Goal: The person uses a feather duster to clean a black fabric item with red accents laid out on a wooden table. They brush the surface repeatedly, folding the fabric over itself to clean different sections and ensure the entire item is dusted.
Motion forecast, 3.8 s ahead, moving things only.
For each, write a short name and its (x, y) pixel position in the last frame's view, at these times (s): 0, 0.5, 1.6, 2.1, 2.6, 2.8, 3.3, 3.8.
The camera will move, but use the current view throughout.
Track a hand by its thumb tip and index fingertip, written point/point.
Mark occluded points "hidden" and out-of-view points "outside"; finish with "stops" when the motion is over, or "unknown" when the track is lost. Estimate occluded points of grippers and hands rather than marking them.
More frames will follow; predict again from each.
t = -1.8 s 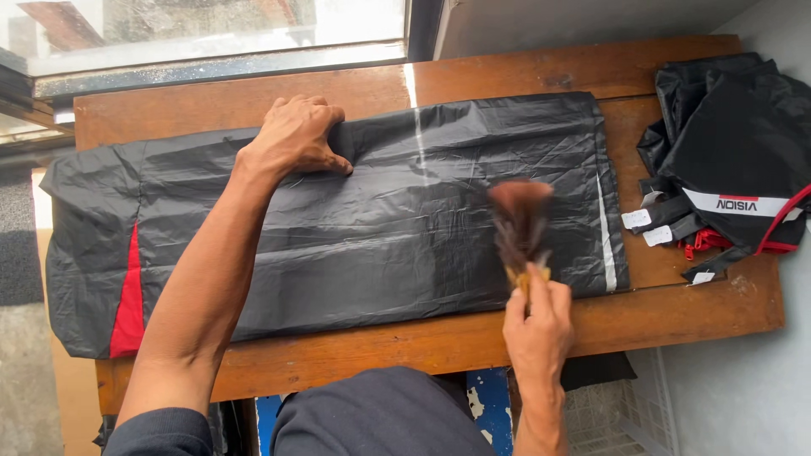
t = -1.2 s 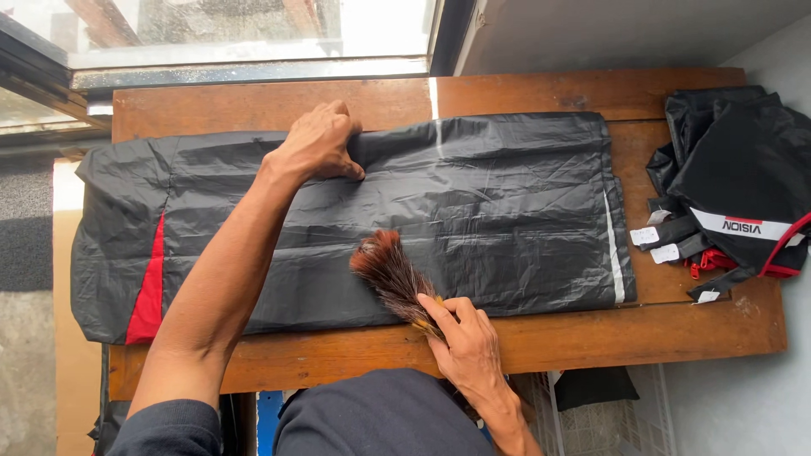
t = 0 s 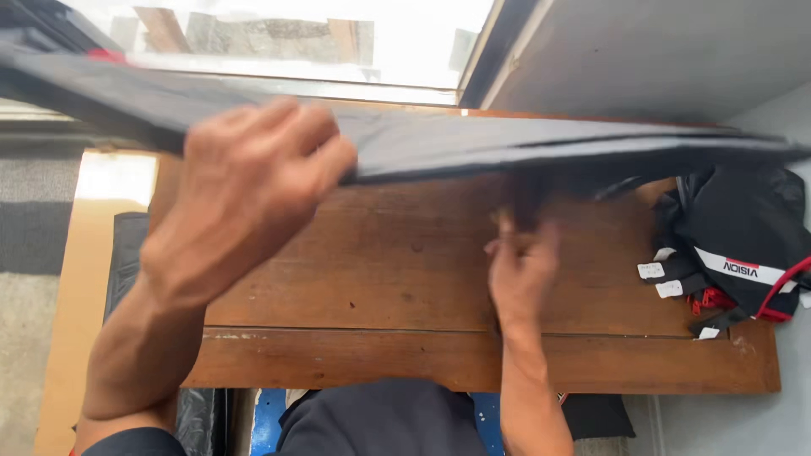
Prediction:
black rain garment with red accents: (380, 142) (333, 201) (343, 255) (343, 263) (329, 255) (336, 252) (347, 267) (355, 256)
feather duster: (522, 215) (583, 312) (494, 322) (546, 299) (653, 238) (582, 311) (563, 229) (525, 190)
left hand: (335, 135)/(323, 156) (308, 256)/(307, 271) (333, 372)/(325, 319) (267, 288)/(283, 282) (221, 230)/(217, 215) (229, 294)/(229, 282) (243, 211)/(241, 203) (282, 160)/(287, 147)
right hand: (503, 217)/(524, 218) (554, 289)/(575, 291) (498, 340)/(500, 314) (553, 302)/(560, 286) (638, 255)/(665, 305) (607, 341)/(596, 317) (562, 260)/(565, 241) (526, 190)/(532, 174)

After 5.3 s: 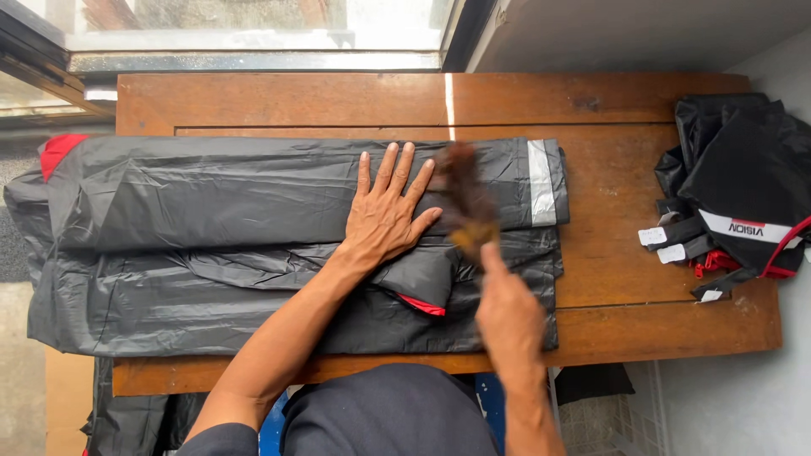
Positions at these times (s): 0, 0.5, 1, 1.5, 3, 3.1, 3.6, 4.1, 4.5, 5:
black rain garment with red accents: (298, 247) (297, 249) (310, 232) (314, 232) (292, 236) (294, 233) (307, 244) (306, 244) (310, 240) (351, 236)
feather duster: (471, 228) (518, 212) (556, 203) (533, 192) (369, 176) (327, 180) (335, 185) (227, 222) (410, 187) (539, 203)
left hand: (440, 211)/(432, 162) (445, 210)/(435, 164) (414, 213)/(405, 169) (413, 212)/(407, 163) (271, 184)/(245, 130) (230, 158)/(214, 103) (209, 183)/(197, 182) (196, 178)/(191, 166) (214, 165)/(196, 170) (228, 166)/(207, 155)
right hand: (486, 276)/(491, 246) (525, 259)/(525, 227) (551, 255)/(566, 225) (528, 238)/(539, 212) (377, 237)/(385, 195) (349, 235)/(344, 196) (342, 247)/(356, 204) (249, 290)/(245, 240) (399, 239)/(418, 203) (532, 256)/(546, 223)

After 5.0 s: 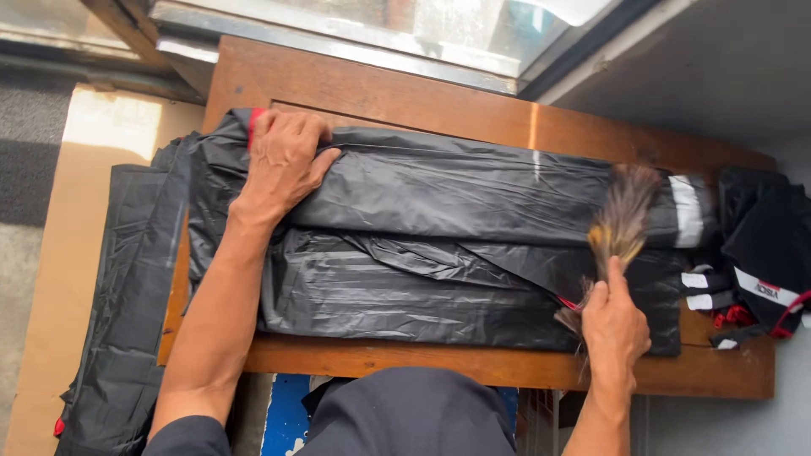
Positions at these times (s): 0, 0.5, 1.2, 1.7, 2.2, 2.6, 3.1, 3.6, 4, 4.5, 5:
black rain garment with red accents: (444, 241) (469, 244) (473, 235) (460, 238) (451, 240) (452, 236) (460, 237) (464, 241) (457, 242) (445, 231) (453, 234)
feather duster: (615, 238) (544, 297) (443, 241) (518, 246) (709, 292) (592, 271) (571, 330) (479, 290) (325, 243) (678, 331) (538, 335)
left hand: (336, 152)/(324, 138) (474, 216)/(480, 203) (458, 168)/(472, 171) (446, 188)/(472, 181) (442, 213)/(475, 200) (477, 274)/(520, 257) (514, 225)/(512, 230) (511, 230)/(519, 227) (497, 236)/(505, 235) (476, 253)/(497, 244) (420, 304)/(426, 304)
right hand: (604, 286)/(616, 257) (565, 368)/(568, 333) (451, 296)/(448, 260) (539, 294)/(535, 258) (652, 337)/(672, 341) (581, 332)/(602, 316) (597, 391)/(604, 349) (496, 343)/(491, 317) (410, 283)/(416, 276) (665, 377)/(670, 369) (570, 367)/(581, 374)

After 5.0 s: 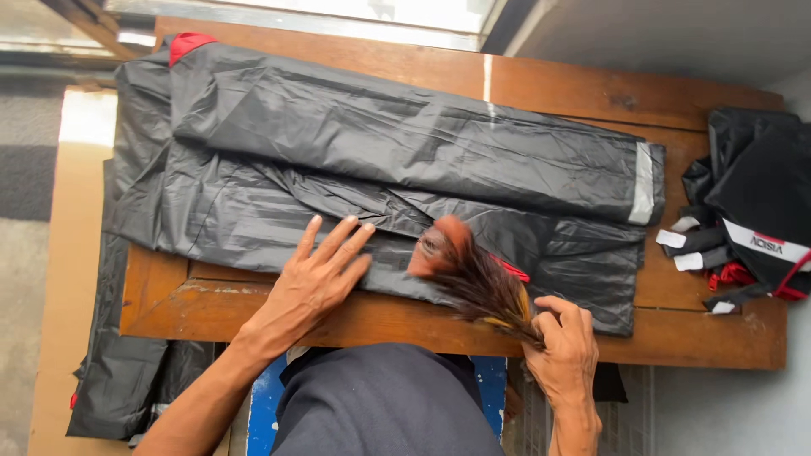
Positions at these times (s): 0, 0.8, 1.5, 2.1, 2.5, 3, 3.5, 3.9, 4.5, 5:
black rain garment with red accents: (387, 190) (332, 231) (326, 216) (298, 207) (315, 209) (318, 200) (334, 179) (332, 181) (330, 183) (361, 184)
feather duster: (497, 298) (513, 188) (483, 153) (621, 157) (530, 238) (532, 226) (561, 210) (558, 219) (587, 218) (512, 201)
left hand: (354, 263)/(361, 263) (320, 200)/(317, 193) (324, 170)/(333, 155) (478, 235)/(481, 194) (482, 249)/(485, 192) (498, 239)/(501, 185) (461, 229)/(453, 157) (459, 226)/(452, 153) (461, 228)/(454, 155) (468, 228)/(464, 157)
right hand: (531, 330)/(539, 336) (519, 228)/(552, 229) (494, 185)/(525, 190) (547, 205)/(580, 213) (521, 281)/(524, 255) (525, 264)/(535, 235) (544, 248)/(554, 216) (554, 257)/(558, 235) (580, 253)/(584, 235) (505, 240)/(509, 213)

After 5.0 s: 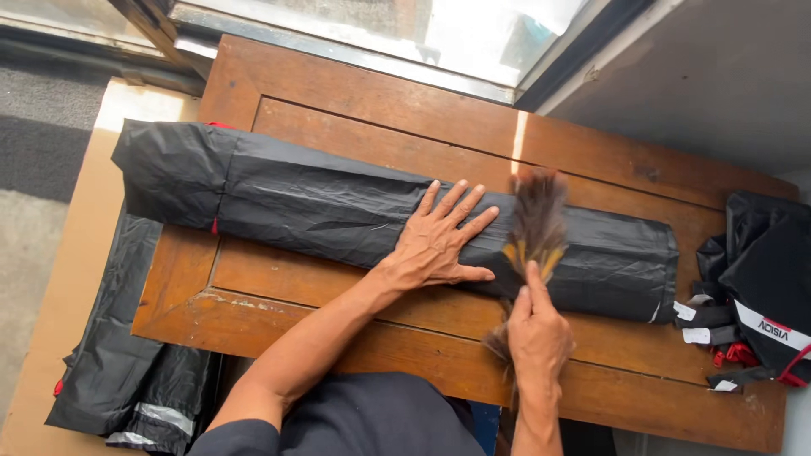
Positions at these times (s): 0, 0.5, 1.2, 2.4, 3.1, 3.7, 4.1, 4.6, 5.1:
black rain garment with red accents: (393, 222) (395, 221) (394, 221) (386, 206) (368, 203) (364, 195) (373, 194) (375, 196) (344, 202)
feather duster: (532, 251) (507, 250) (568, 262) stops
left hand: (492, 277)/(495, 208) (485, 276)/(481, 200) (473, 254)/(479, 201) (406, 232)/(411, 166) (304, 138)/(305, 128) (302, 127)/(301, 128) (302, 127)/(299, 127) (302, 127)/(301, 127) (367, 171)/(360, 119)
right hand: (524, 291)/(531, 265) (508, 294)/(514, 265) (421, 216)/(462, 179) (361, 211)/(399, 169) (367, 203)/(396, 167) (279, 205)/(308, 148) (375, 190)/(419, 154) (386, 195)/(422, 153) (375, 192)/(411, 160)

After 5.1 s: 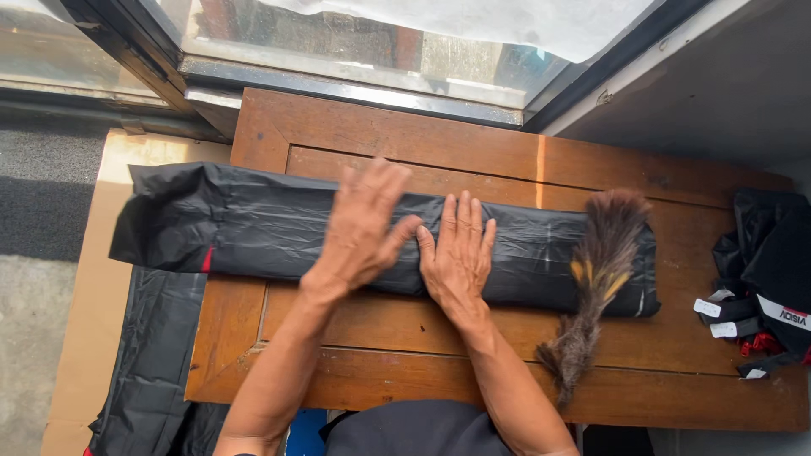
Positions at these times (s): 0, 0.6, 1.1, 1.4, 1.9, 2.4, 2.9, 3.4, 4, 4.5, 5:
black rain garment with red accents: (387, 243) (382, 246) (403, 248) (428, 249) (420, 246) (446, 243) (440, 246) (455, 246) (453, 247) (448, 244) (433, 245)
feather duster: (596, 289) (621, 293) (702, 322) (703, 325) (703, 325) (703, 325) (703, 325) (703, 325) (703, 325) (703, 325) hidden
left hand: (421, 218)/(413, 170) (467, 259)/(458, 214) (477, 262)/(465, 215) (495, 264)/(491, 218) (517, 261)/(507, 215) (516, 257)/(516, 212) (475, 244)/(465, 198) (473, 243)/(470, 200) (422, 224)/(416, 181) (414, 226)/(414, 181) (330, 202)/(336, 178)
right hand: (417, 232)/(450, 198) (535, 247)/(547, 223) (629, 253)/(648, 229) (456, 268)/(479, 218) (620, 237)/(643, 216) (489, 248)/(514, 208) (499, 243)/(521, 209) (432, 242)/(459, 201) (436, 237)/(465, 196) (364, 234)/(402, 186) (353, 231)/(386, 189)

